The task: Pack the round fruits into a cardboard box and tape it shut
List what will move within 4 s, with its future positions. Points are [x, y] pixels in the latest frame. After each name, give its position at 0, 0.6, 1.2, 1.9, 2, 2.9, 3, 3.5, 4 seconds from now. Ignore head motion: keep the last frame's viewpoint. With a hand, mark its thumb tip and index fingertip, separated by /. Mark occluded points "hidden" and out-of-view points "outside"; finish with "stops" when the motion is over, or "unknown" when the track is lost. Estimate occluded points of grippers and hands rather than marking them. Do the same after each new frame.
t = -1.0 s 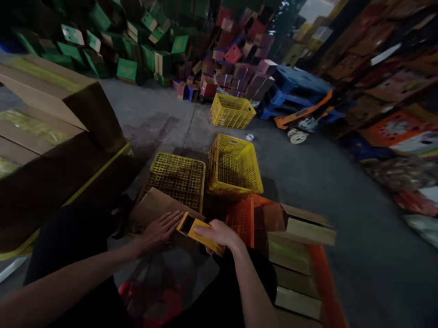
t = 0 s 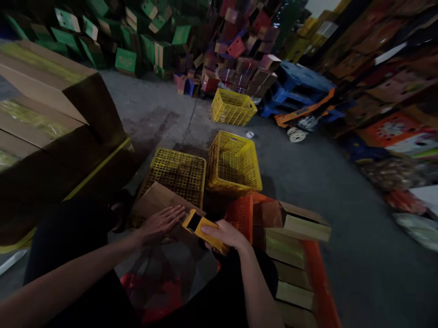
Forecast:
brown cardboard box: [167, 215] [164, 211] [163, 210] [164, 210] [163, 208] stops

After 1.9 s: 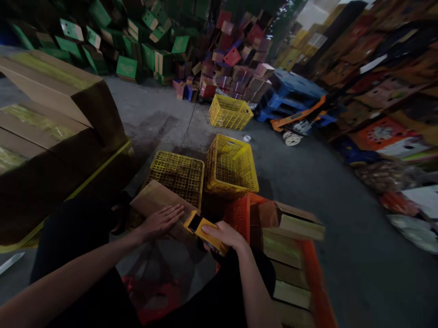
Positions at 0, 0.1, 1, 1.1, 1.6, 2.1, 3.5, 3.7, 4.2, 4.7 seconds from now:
yellow tape dispenser: [206, 232] [203, 229] [205, 231] [205, 231] [204, 231] hidden [215, 240] [214, 240] [221, 246] hidden
left hand: [174, 236]/[184, 211] [172, 234]/[182, 210] [171, 235]/[182, 210] [171, 234]/[182, 210] [173, 237]/[187, 215] [175, 238]/[187, 214] [183, 245]/[194, 218] [183, 247]/[195, 220] [185, 248]/[196, 219] [181, 231]/[188, 210]

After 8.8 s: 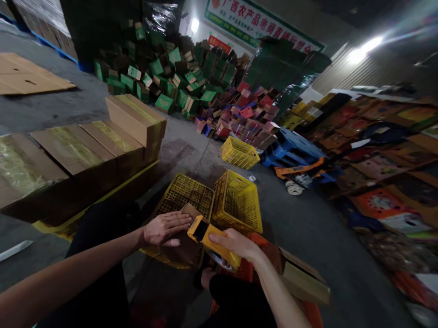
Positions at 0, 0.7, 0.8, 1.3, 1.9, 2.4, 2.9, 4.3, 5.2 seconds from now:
yellow tape dispenser: [214, 243] [221, 250] [221, 250] [221, 253] [224, 252] [225, 259] [225, 259] [230, 267] [234, 273]
left hand: [179, 244]/[192, 225] [179, 241]/[191, 226] [178, 246]/[191, 228] [183, 266]/[199, 230] [181, 262]/[199, 229] [183, 265]/[199, 232] [189, 273]/[204, 236] [189, 266]/[208, 240] [192, 270]/[209, 238]
right hand: [210, 236]/[215, 249] [217, 241]/[225, 255] [217, 241]/[225, 255] [217, 243]/[225, 257] [220, 244]/[225, 259] [222, 252]/[229, 266] [221, 251]/[229, 264] [228, 261]/[231, 273] [236, 269]/[238, 279]

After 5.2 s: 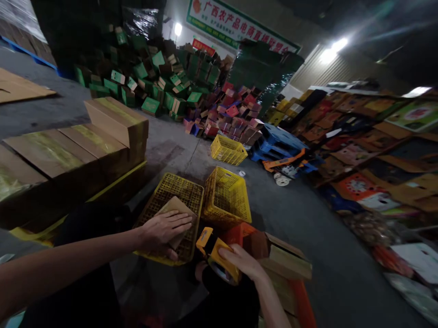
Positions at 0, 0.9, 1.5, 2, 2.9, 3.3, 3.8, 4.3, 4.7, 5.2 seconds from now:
brown cardboard box: [169, 226] [170, 229] [171, 230] [171, 231] [168, 235] stops
yellow tape dispenser: [218, 254] [205, 251] [217, 248] [183, 221] [170, 218] [170, 219] [177, 224] [178, 224] [178, 224] [182, 228]
left hand: [178, 255]/[194, 224] [172, 208]/[169, 197] unknown
right hand: [219, 249]/[223, 259] [203, 247]/[210, 256] [213, 242]/[220, 252] [179, 217]/[184, 227] [161, 215]/[172, 224] [163, 215]/[173, 225] [171, 220]/[180, 230] [172, 221]/[180, 230] [173, 220]/[180, 230] [178, 224]/[186, 231]

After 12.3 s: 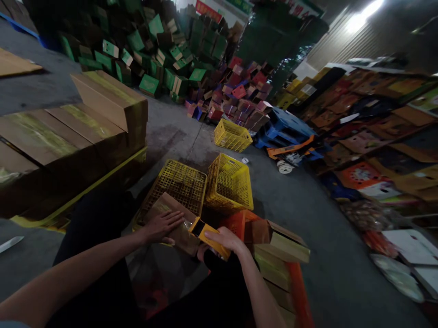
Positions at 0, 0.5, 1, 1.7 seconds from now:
brown cardboard box: [174, 224] [173, 223] [173, 223] [170, 213]
left hand: [174, 245]/[185, 219] [176, 249]/[188, 222] [176, 239]/[190, 220] [173, 233]/[185, 211]

